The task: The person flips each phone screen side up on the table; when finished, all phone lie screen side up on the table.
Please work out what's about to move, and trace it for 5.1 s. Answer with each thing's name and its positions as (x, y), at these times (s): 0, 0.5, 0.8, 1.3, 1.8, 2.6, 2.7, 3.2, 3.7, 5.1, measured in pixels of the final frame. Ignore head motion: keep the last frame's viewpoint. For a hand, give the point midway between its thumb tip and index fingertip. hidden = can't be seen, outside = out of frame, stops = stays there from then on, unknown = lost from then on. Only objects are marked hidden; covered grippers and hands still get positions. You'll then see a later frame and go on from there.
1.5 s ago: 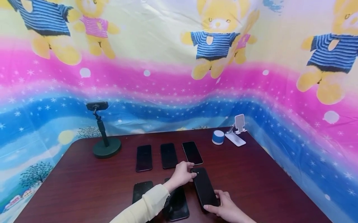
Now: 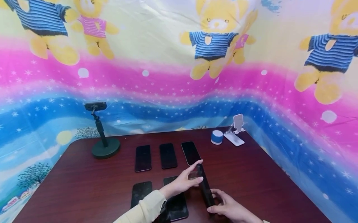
left hand: (200, 168) (201, 167) (203, 168) (202, 167) (197, 168) (193, 177) (193, 178) (191, 181) (191, 184) (194, 191)
right hand: (205, 199) (205, 195) (204, 184) (204, 176) (208, 175) (210, 178) stops

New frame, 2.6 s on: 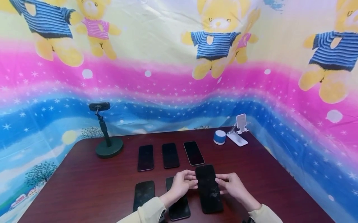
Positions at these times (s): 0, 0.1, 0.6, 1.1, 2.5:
left hand: (195, 177) (195, 178) (193, 180) (193, 183) (196, 190)

